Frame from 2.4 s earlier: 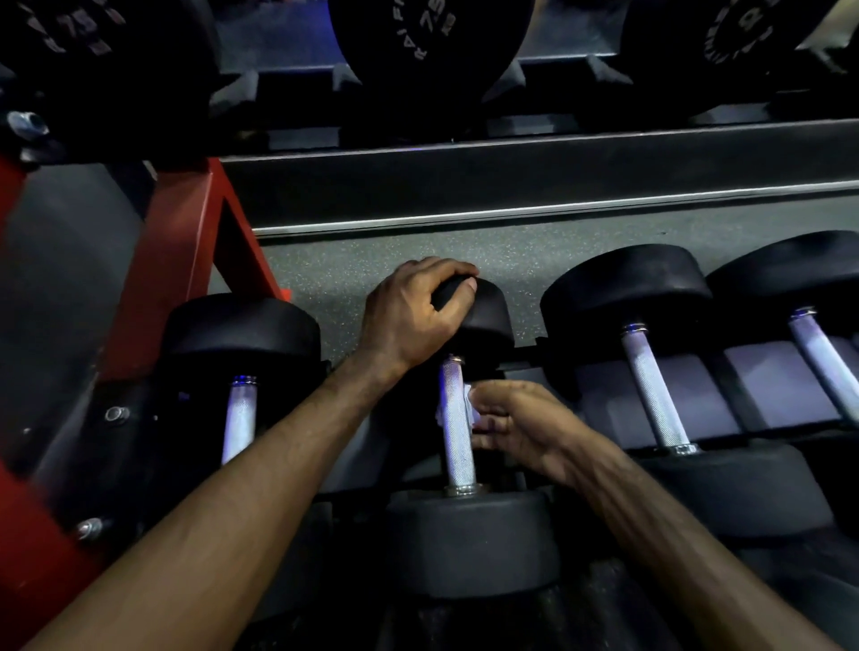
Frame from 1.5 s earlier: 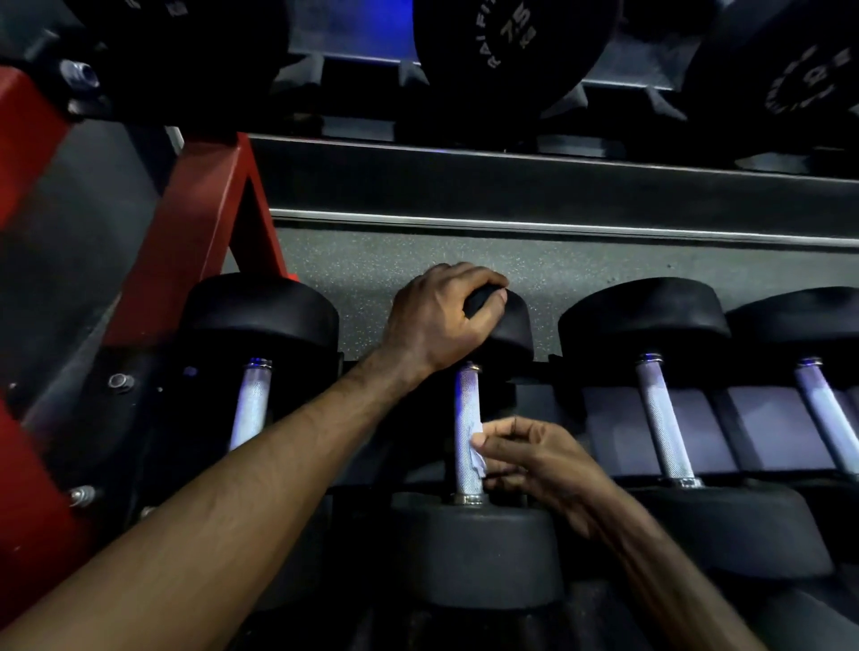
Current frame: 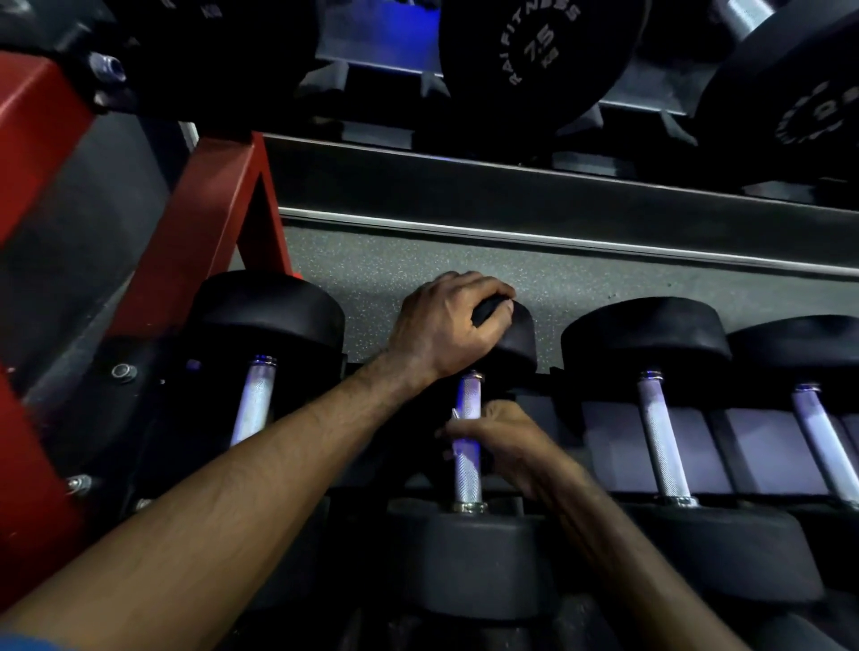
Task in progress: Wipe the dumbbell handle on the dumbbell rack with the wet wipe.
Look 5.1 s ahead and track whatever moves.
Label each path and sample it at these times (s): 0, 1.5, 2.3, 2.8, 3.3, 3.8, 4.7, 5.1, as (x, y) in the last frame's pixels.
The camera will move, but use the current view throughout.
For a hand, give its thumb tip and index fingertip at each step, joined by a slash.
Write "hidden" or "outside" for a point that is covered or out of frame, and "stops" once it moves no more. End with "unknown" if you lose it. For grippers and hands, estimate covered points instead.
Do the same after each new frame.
white wet wipe: (459, 424) (465, 414) (463, 425) (490, 463) (467, 444) (463, 413) (480, 431) (477, 407)
right hand: (437, 437)/(440, 437) (447, 402)/(444, 404) (447, 438)/(452, 432) (490, 479)/(468, 466) (457, 444)/(489, 439) (454, 413)/(486, 416) (481, 433)/(469, 427) (473, 409)/(474, 406)

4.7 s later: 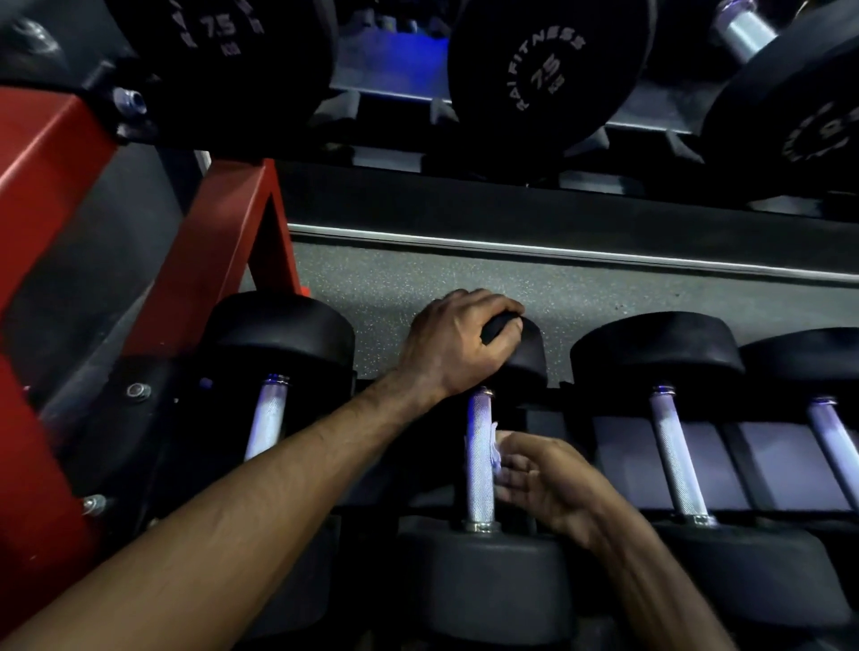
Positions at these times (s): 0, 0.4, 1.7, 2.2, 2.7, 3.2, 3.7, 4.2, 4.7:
white wet wipe: (491, 448) (489, 424) (283, 447) (259, 461) (271, 421) (276, 425) (271, 454) (263, 440) (261, 428)
left hand: (514, 320)/(517, 310) (515, 321)/(517, 312) (300, 295)/(303, 303) (297, 295)/(299, 304) (294, 286)/(297, 304) (273, 267)/(286, 304) (286, 278)/(283, 310) (300, 283)/(295, 306) (301, 284)/(291, 310)
right hand: (492, 451)/(480, 445) (484, 427)/(485, 424) (264, 438)/(290, 425) (257, 447)/(283, 455) (272, 418)/(279, 418) (274, 416)/(271, 425) (267, 454)/(263, 456) (275, 449)/(250, 436) (273, 443)/(248, 425)

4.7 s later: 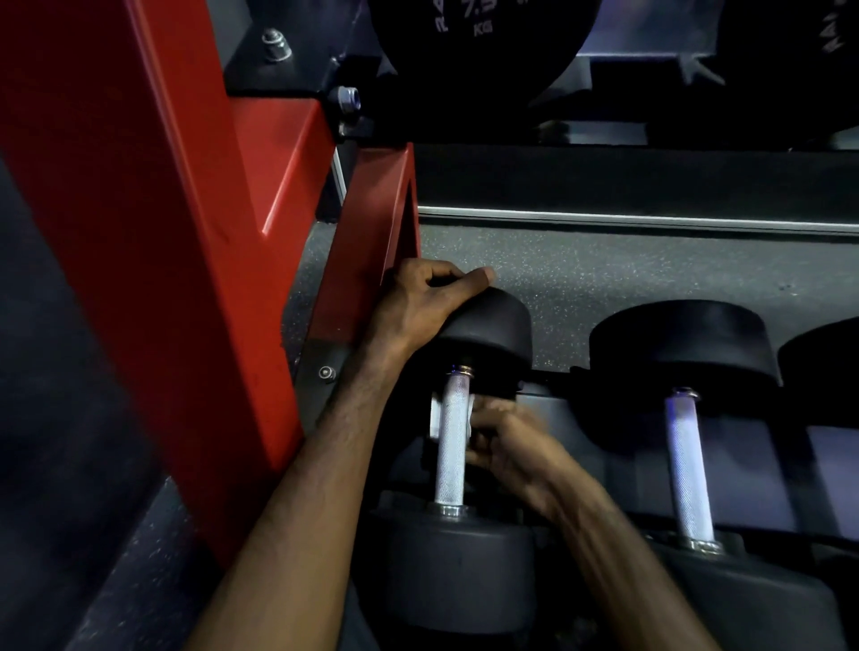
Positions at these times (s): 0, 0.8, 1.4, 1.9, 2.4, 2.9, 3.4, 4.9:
white wet wipe: (448, 417) (454, 419) (452, 429) (439, 473) (432, 462) hidden hidden (469, 403)
right hand: (459, 433)/(438, 414) (451, 420)/(471, 420) (448, 437)/(475, 423) (471, 477)/(433, 455) (468, 470)/(431, 445) (461, 450)/(429, 429) (454, 432)/(443, 426) (465, 409)/(460, 401)

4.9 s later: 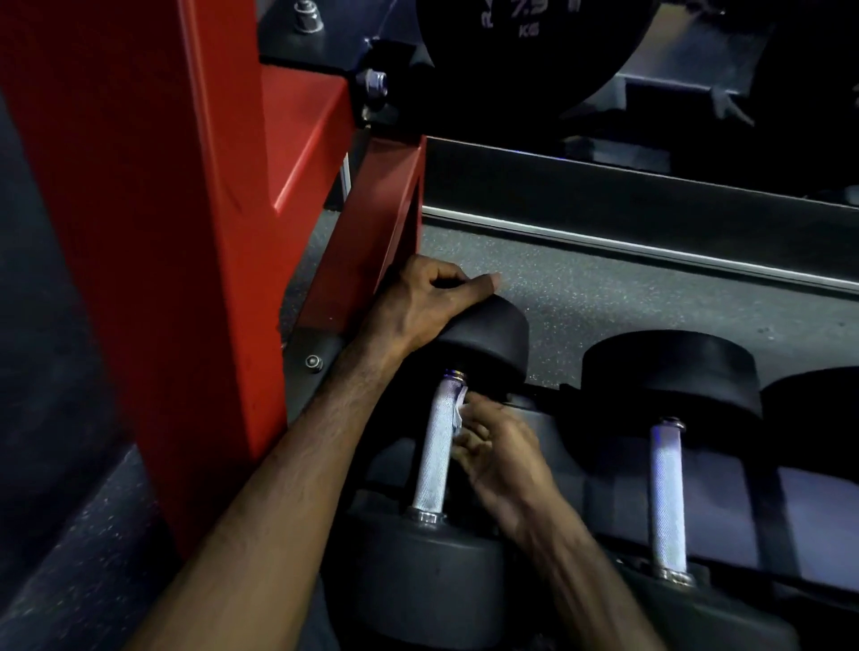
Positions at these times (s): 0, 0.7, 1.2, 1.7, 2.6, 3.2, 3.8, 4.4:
white wet wipe: (459, 409) (435, 428) (438, 412) (434, 457) (443, 427) (438, 444) (434, 433) (437, 456)
right hand: (453, 415)/(450, 406) (398, 427)/(401, 423) (425, 395)/(421, 399) (419, 465)/(409, 456) (462, 449)/(438, 422) (433, 430)/(457, 432) (419, 420)/(468, 451) (428, 445)/(461, 465)

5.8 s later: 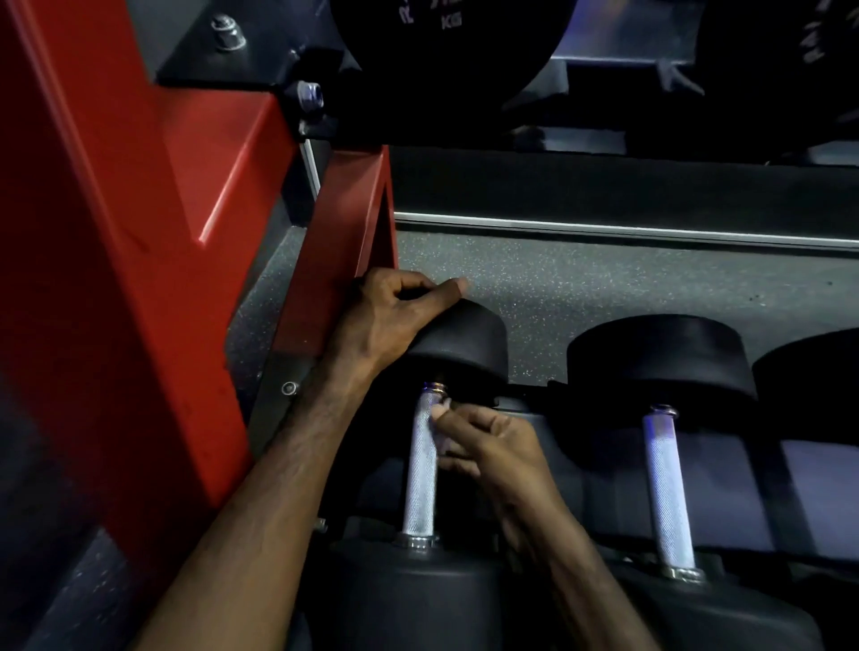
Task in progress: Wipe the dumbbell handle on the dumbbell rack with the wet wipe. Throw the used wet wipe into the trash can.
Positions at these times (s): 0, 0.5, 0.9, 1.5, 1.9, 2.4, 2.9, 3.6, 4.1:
white wet wipe: (442, 421) (496, 390) (642, 224) hidden hidden hidden hidden hidden hidden
left hand: (459, 284)/(434, 321) (459, 290)/(457, 292) (626, 199)/(628, 195) unknown
right hand: (430, 418)/(425, 427) (507, 379)/(494, 376) (665, 204)/(650, 203) unknown

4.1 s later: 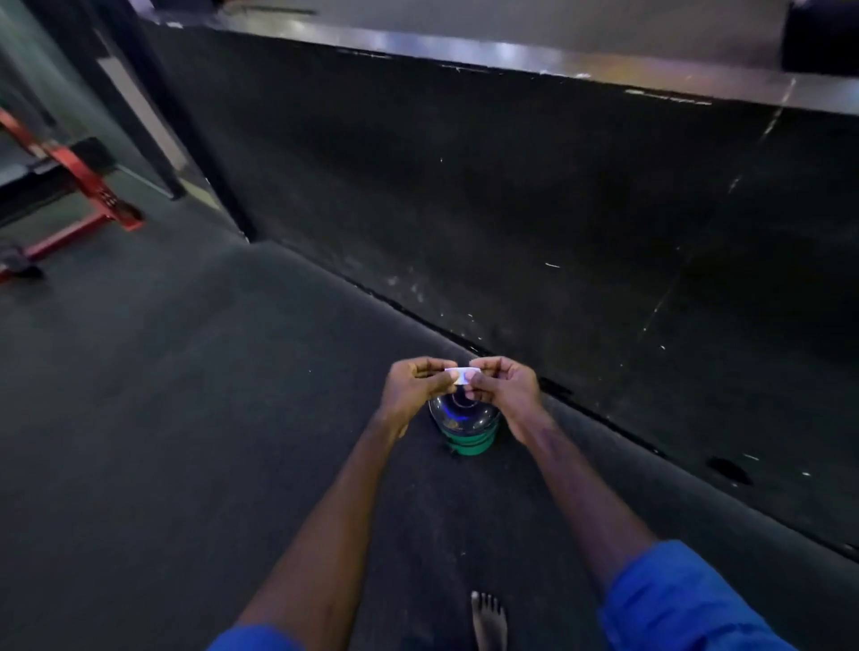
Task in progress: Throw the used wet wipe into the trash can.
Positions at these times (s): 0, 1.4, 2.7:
white wet wipe: (463, 376) (429, 335) (418, 323)
left hand: (453, 383)/(453, 374) (422, 335)/(427, 333) (412, 326)/(415, 321)
right hand: (468, 379)/(471, 371) (427, 336)/(435, 332) (416, 324)/(423, 320)

